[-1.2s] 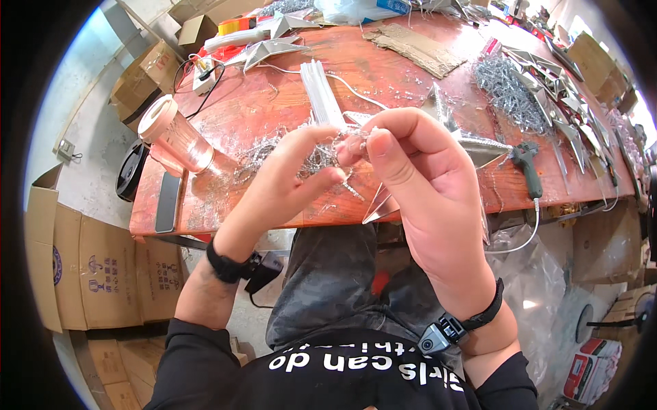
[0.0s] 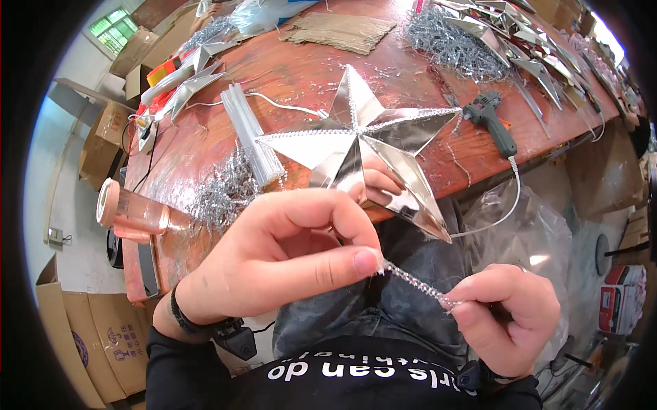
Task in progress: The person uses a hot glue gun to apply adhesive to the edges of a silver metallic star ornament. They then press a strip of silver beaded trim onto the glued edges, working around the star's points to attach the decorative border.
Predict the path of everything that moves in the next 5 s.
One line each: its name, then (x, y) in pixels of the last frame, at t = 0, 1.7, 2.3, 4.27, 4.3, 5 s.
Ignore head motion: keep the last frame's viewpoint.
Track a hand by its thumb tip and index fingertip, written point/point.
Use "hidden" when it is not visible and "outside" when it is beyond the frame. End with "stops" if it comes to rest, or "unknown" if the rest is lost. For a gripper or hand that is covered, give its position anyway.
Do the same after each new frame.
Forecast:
silver metallic star ornament: (358, 133) (363, 150) (365, 154) (358, 159) (358, 159) (359, 165)
silver beaded trim strip: (416, 283) (424, 196) (423, 196) (409, 194) stops
left hand: (371, 267)/(369, 259) (352, 208)/(350, 146) (364, 234)/(354, 151) (365, 231)/(353, 148) stops
right hand: (447, 307)/(452, 291) (505, 232)/(508, 203) (506, 230)/(508, 209) (462, 217)/(445, 185) (458, 217)/(439, 185) (463, 231)/(449, 200)

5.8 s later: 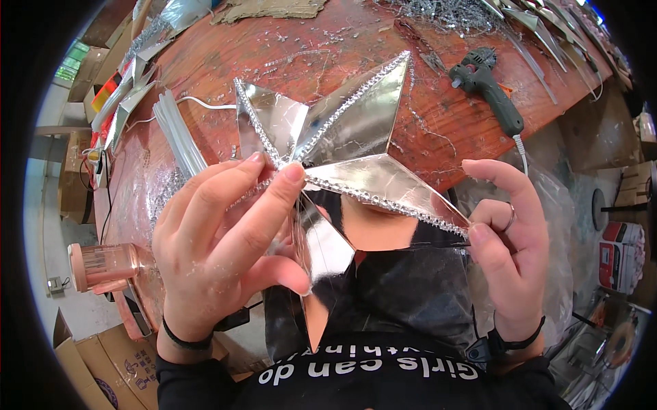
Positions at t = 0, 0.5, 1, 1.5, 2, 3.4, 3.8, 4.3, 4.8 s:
silver metallic star ornament: (298, 172) (303, 172) (314, 167) (329, 170) stops
dark green hot glue gun: (486, 86) (486, 86) (517, 72) (429, 216) (363, 219) (409, 353) (399, 367) (410, 385) (575, 161)
silver beaded trim strip: (390, 205) (399, 204) (398, 195) (408, 179) stops
left hand: (318, 291)/(285, 166) (315, 270)/(287, 175) (290, 291)/(212, 162) (108, 162)/(120, 146) (163, 165)/(164, 179) (147, 156)/(162, 159) (158, 151)/(171, 157) (168, 150)/(176, 141) (196, 163)/(191, 170)
right hand: (474, 232)/(476, 162) (542, 135)/(535, 126) (523, 99)/(531, 74) (556, 401)/(520, 172) (474, 399)/(495, 187) (476, 314)/(482, 289) (423, 401)/(485, 312) (464, 352)/(471, 331) (607, 187)/(586, 153)

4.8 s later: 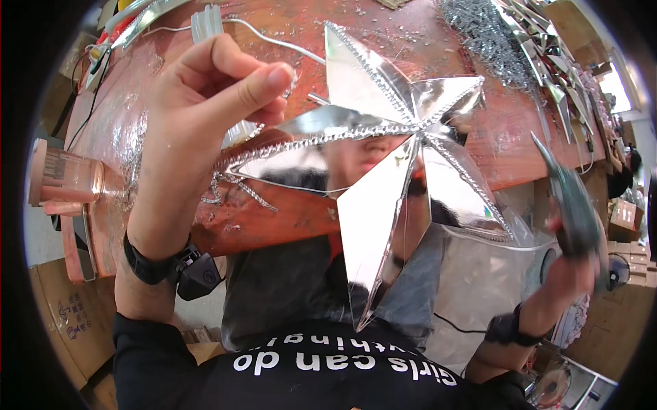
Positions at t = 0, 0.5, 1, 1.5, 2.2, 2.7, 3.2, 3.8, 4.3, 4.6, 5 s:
silver metallic star ornament: (420, 128) (420, 128) (434, 104) (376, 91) stops
dark green hot glue gun: (573, 210) (523, 156) stops
silver beaded trim strip: (469, 179) (469, 179) (446, 70) (402, 50) stops
silver beaded trim strip: hidden hidden hidden (238, 205) (228, 214) (221, 291) (255, 332) (464, 359) outside outside outside
left hand: (274, 73)/(258, 78) (252, 54)/(241, 76) (291, 102)/(304, 107) (409, 243)/(402, 236) (156, 246)/(160, 245) (182, 236)/(173, 220) (180, 291)/(147, 253) (161, 180)/(163, 167) (229, 263)/(226, 213) (270, 245)/(280, 208) (395, 335)/(422, 301)
right hand: (588, 235)/(577, 209) (466, 289)/(494, 275) (531, 213)/(439, 196) (461, 358)/(480, 321) (283, 221)/(280, 201) (287, 288)/(281, 285) (340, 340)/(340, 342) (522, 354)/(522, 319) (491, 329)/(468, 315) (477, 311)/(457, 263) (448, 327)/(455, 245)

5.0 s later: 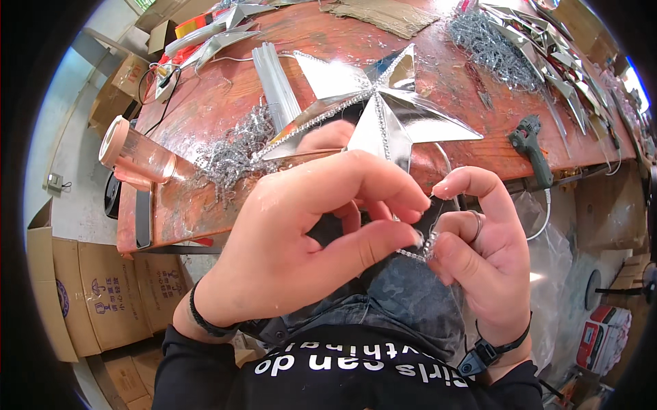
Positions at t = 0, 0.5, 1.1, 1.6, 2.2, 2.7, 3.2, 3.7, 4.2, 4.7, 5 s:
silver metallic star ornament: (375, 90) (375, 90) (375, 90) (375, 90) (382, 93) (372, 94) (379, 90) (382, 89) (387, 88) (389, 91) (371, 100)
silver beaded trim strip: (394, 66) (394, 66) (394, 66) (394, 66) (413, 75) (406, 77) (411, 75) (413, 74) (418, 72) (418, 74) (404, 77)
silver beaded trim strip: (419, 254) (456, 212) (401, 153) (391, 181) (461, 98) (452, 82) (452, 76) (457, 82) (465, 77) (469, 92) (460, 110)
left hand: (393, 240)/(407, 202) (411, 229)/(432, 183) (351, 151)/(345, 104) (328, 157)/(304, 105) (375, 100)/(373, 72) (360, 80)/(358, 64) (389, 118)/(359, 91) (395, 140)/(357, 88) (377, 185)/(358, 66) (394, 169)/(374, 87) (387, 144)/(382, 110)
right hand: (436, 232)/(442, 183) (447, 225)/(447, 175) (374, 229)/(378, 227) (427, 342)/(415, 331) (503, 198)/(503, 212) (500, 170)/(502, 190) (508, 161)/(504, 184) (500, 176)/(499, 195) (496, 177)/(496, 194) (497, 180)/(499, 194) (484, 181)/(490, 196)

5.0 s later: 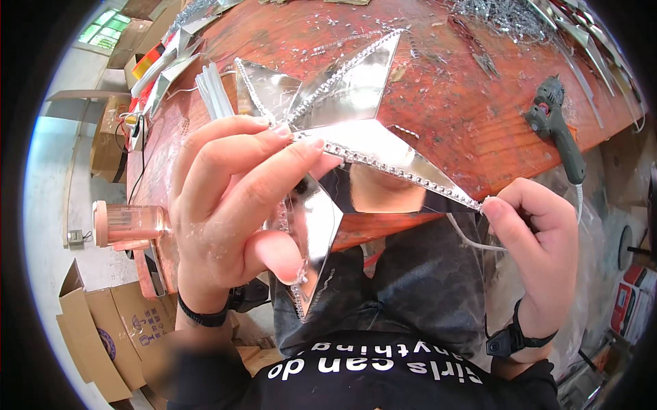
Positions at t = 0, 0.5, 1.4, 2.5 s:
silver metallic star ornament: (293, 133) (294, 135) (295, 134) (266, 136)
silver beaded trim strip: (344, 71) (344, 72) (344, 72) (311, 74)
silver beaded trim strip: (395, 171) (392, 170) (384, 167) (367, 172)
left hand: (324, 200)/(305, 151) (314, 187)/(302, 152) (320, 199)/(302, 151) (276, 314)/(88, 129)
right hand: (489, 204)/(497, 224) (485, 207)/(496, 225) (493, 230)/(474, 202) (451, 205)/(433, 152)

